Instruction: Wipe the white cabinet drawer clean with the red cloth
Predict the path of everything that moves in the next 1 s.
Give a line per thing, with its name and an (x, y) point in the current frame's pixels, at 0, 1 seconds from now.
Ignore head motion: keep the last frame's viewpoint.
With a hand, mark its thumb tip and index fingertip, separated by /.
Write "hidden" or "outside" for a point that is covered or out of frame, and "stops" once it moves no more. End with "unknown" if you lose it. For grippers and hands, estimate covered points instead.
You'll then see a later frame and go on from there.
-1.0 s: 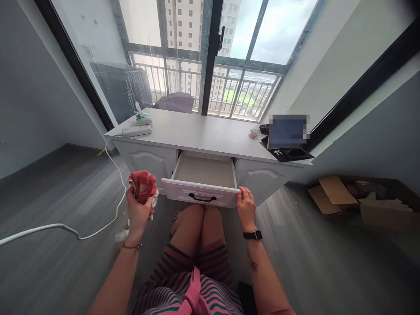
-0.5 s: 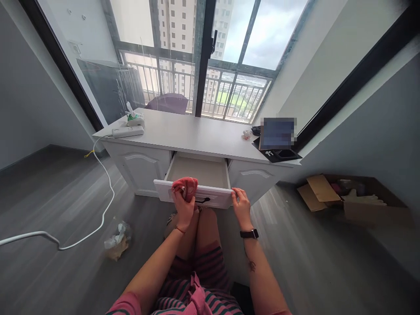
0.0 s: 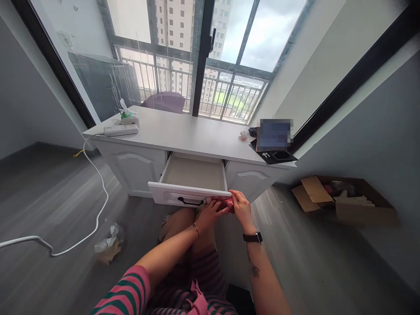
red cloth: (225, 204) (158, 201)
left hand: (221, 213)/(228, 207) (156, 207)/(165, 204)

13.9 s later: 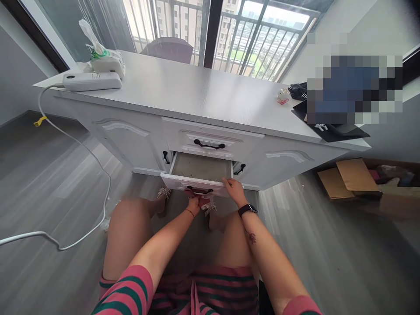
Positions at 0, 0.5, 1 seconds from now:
red cloth: (199, 196) (177, 189) (203, 193)
left hand: (202, 193)/(197, 191) (181, 185)/(176, 185) (210, 188)/(204, 187)

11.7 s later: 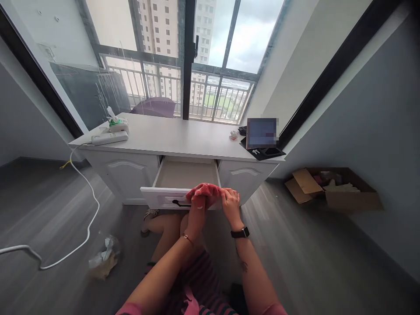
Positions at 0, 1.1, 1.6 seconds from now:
red cloth: (204, 192) (161, 208) (188, 196)
left hand: (203, 205)/(202, 194) (152, 215)/(156, 206) (184, 206)/(180, 193)

